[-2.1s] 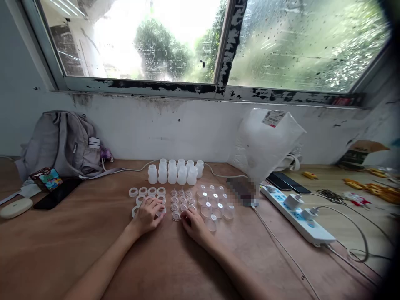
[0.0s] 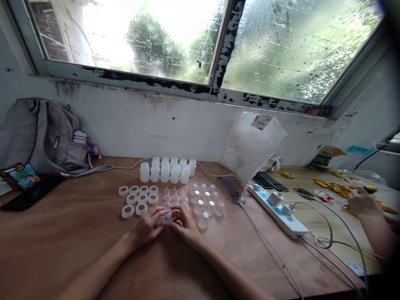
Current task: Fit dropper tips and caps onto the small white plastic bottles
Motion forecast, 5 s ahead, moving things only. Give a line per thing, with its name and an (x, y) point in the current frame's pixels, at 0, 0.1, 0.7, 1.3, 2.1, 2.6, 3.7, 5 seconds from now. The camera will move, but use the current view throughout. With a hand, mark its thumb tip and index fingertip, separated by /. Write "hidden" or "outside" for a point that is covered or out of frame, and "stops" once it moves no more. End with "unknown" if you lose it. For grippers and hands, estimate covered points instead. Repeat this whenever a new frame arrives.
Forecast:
left hand: (163, 223)/(169, 212) (162, 224)/(170, 213) (167, 223)/(170, 209) (167, 218)/(169, 212) (167, 220)/(169, 213) (168, 222)/(170, 218) (168, 217)/(167, 220) (168, 222)/(169, 217)
right hand: (170, 225)/(171, 210) (170, 226)/(170, 210) (175, 216)/(172, 209) (171, 219)/(171, 217) (171, 221)/(170, 214) (172, 222)/(170, 217) (171, 217)/(169, 218) (174, 221)/(171, 217)

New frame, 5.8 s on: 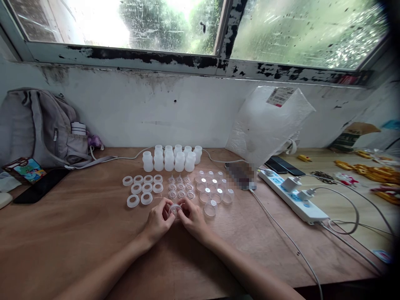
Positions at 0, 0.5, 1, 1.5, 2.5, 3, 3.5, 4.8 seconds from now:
white plastic bottle: (148, 162) (148, 162) (148, 162) (148, 162) (150, 187) (160, 206) (159, 209) (159, 213)
white plastic screw ring: (174, 209) (171, 210) (170, 205) (179, 200) (176, 204) (182, 197) (178, 203) (178, 211)
clear silicone dropper tip: (175, 210) (176, 210) (176, 205) (186, 201) (183, 204) (188, 198) (184, 202) (184, 210)
left hand: (174, 213)/(174, 208) (173, 207)/(174, 203) (173, 205)/(173, 199) (162, 186)/(164, 182) (153, 191)/(150, 184) (161, 211)/(159, 202) (163, 214)/(160, 205) (162, 217)/(161, 208)
right hand: (178, 209)/(178, 209) (179, 204)/(176, 203) (182, 202)/(181, 207) (189, 197)/(187, 203) (185, 201)/(184, 204) (192, 196)/(190, 198) (188, 200)/(187, 203) (186, 203)/(192, 216)

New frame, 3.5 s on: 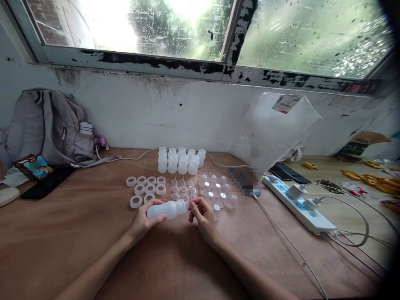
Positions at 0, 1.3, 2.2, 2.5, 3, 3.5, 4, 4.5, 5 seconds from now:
white plastic bottle: (162, 211) (163, 215) (166, 217) (173, 229) (179, 222) (165, 205) (162, 207) (164, 209) (168, 219)
white plastic screw ring: (182, 206) (182, 213) (184, 211) (187, 217) (193, 212) (178, 198) (177, 200) (181, 204) (187, 217)
clear silicone dropper tip: (188, 205) (188, 213) (190, 209) (192, 212) (198, 208) (185, 195) (184, 197) (187, 201) (194, 217)
clear plastic dome cap: (215, 212) (215, 212) (215, 212) (215, 212) (215, 212) (213, 213) (197, 189) (189, 201) (194, 219)
left hand: (166, 215)/(164, 207) (166, 219)/(165, 210) (169, 219)/(167, 216) (175, 228)/(180, 227) (184, 229)/(181, 215) (169, 212)/(163, 198) (165, 215)/(160, 203) (166, 218)/(163, 205) (169, 232)/(168, 217)
right hand: (192, 203)/(191, 206) (190, 205)/(196, 219) (184, 215)/(182, 205) (187, 210)/(183, 203) (186, 198)/(184, 193) (217, 213)/(211, 202) (204, 189)/(201, 182) (194, 202)/(191, 196) (193, 203)/(190, 217)

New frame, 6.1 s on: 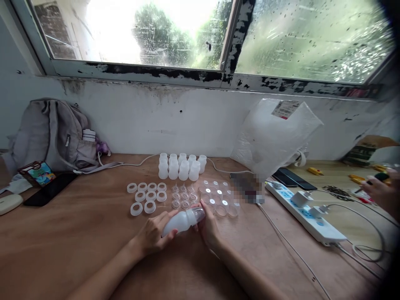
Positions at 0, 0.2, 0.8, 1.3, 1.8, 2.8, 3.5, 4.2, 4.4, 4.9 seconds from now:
white plastic bottle: (176, 224) (177, 226) (148, 175) (151, 168) stops
white plastic screw ring: (191, 217) (194, 218) (142, 162) (150, 160) stops
white plastic screw ring: (149, 208) (149, 208) (149, 208) (149, 208) (149, 208) (182, 217) (180, 219) (178, 219) (178, 221) (181, 223)
clear silicone dropper tip: (198, 215) (198, 217) (139, 157) (149, 156) stops
clear silicone dropper tip: (194, 203) (194, 203) (194, 203) (194, 203) (194, 203) (194, 211) (188, 218) (181, 220) (181, 221) (182, 224)
clear plastic dome cap: (199, 215) (198, 216) (140, 158) (149, 157) stops
left hand: (174, 232)/(179, 212) (174, 235)/(180, 212) (153, 180)/(150, 175) (156, 175)/(154, 168) (152, 174)/(148, 165) (184, 224)/(183, 211) (182, 227)/(181, 213) (179, 228)/(182, 212) (179, 228)/(181, 214) (179, 231)/(181, 224)
right hand: (201, 201)/(192, 210) (197, 204)/(191, 207) (199, 206)/(196, 208) (190, 216)/(189, 217) (189, 215)/(189, 218) (194, 214)/(192, 209) (188, 216)/(187, 214) (187, 223)/(184, 215) (186, 222)/(184, 217) (185, 222)/(181, 217)

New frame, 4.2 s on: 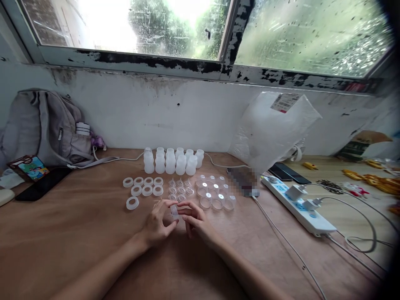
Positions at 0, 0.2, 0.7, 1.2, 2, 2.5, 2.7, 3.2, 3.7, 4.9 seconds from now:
clear silicone dropper tip: (177, 212) (177, 214) (178, 217) (176, 218) (176, 219) (176, 219) (176, 221) (178, 218) (178, 220) (176, 222)
left hand: (175, 220)/(178, 205) (174, 220)/(177, 207) (175, 224)/(177, 217) (173, 216)/(176, 211) (173, 222)/(177, 213) (175, 222)/(177, 214) (176, 220)/(176, 215) (178, 215)/(177, 214) (178, 215)/(176, 218) (176, 215)/(174, 219)
right hand: (183, 216)/(180, 208) (182, 214)/(180, 210) (181, 214)/(177, 210) (178, 215)/(175, 213) (179, 220)/(177, 216) (180, 222)/(177, 218) (180, 221)/(177, 219) (179, 214)/(179, 213) (179, 214)/(179, 217) (178, 215)/(178, 218)

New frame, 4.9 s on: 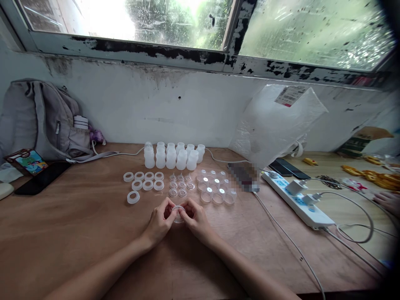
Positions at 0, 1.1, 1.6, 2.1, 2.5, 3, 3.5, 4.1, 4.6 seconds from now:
white plastic bottle: (161, 158) (161, 158) (161, 158) (161, 158) (161, 158) (161, 158) (161, 158) (161, 167) (159, 199)
white plastic screw ring: (178, 212) (178, 211) (176, 207) (176, 207) (176, 208) (182, 201) (183, 203) (183, 206) (184, 199)
clear silicone dropper tip: (178, 216) (178, 215) (179, 205) (181, 206) (182, 208) (187, 201) (189, 203) (189, 205) (190, 199)
left hand: (178, 209)/(175, 213) (176, 214)/(177, 211) (174, 207)/(175, 202) (180, 215)/(179, 200) (180, 215)/(179, 202) (178, 201)/(178, 190) (161, 157)/(162, 150) (158, 163)/(157, 162) (160, 201)/(160, 199)
right hand: (179, 209)/(180, 212) (181, 214)/(181, 212) (184, 203)/(181, 198) (182, 208)/(180, 200) (181, 207)/(178, 203) (188, 200)/(186, 201) (188, 200)/(188, 204) (188, 201)/(189, 208) (190, 199)/(189, 199)

